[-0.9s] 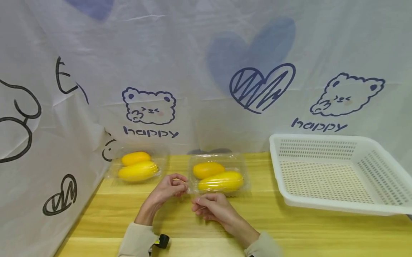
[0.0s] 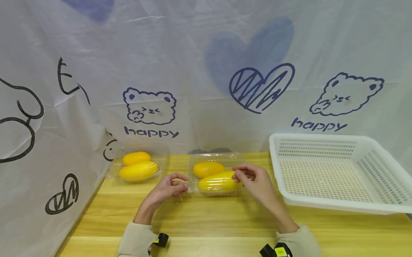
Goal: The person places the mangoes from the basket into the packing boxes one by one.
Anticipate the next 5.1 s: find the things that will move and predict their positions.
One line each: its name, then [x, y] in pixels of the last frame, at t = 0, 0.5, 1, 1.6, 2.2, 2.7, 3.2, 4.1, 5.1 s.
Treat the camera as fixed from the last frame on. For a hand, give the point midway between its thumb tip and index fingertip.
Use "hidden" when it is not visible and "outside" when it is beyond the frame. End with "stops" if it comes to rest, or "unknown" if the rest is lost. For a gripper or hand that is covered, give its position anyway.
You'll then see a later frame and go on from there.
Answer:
left hand: [187, 180] [188, 180] [188, 180] [186, 178] [200, 185] [224, 195] [234, 192] [236, 184] [236, 183]
right hand: [231, 169] [245, 164] [244, 170] [243, 172] [242, 173] [242, 175] [241, 175] [239, 176] [238, 177]

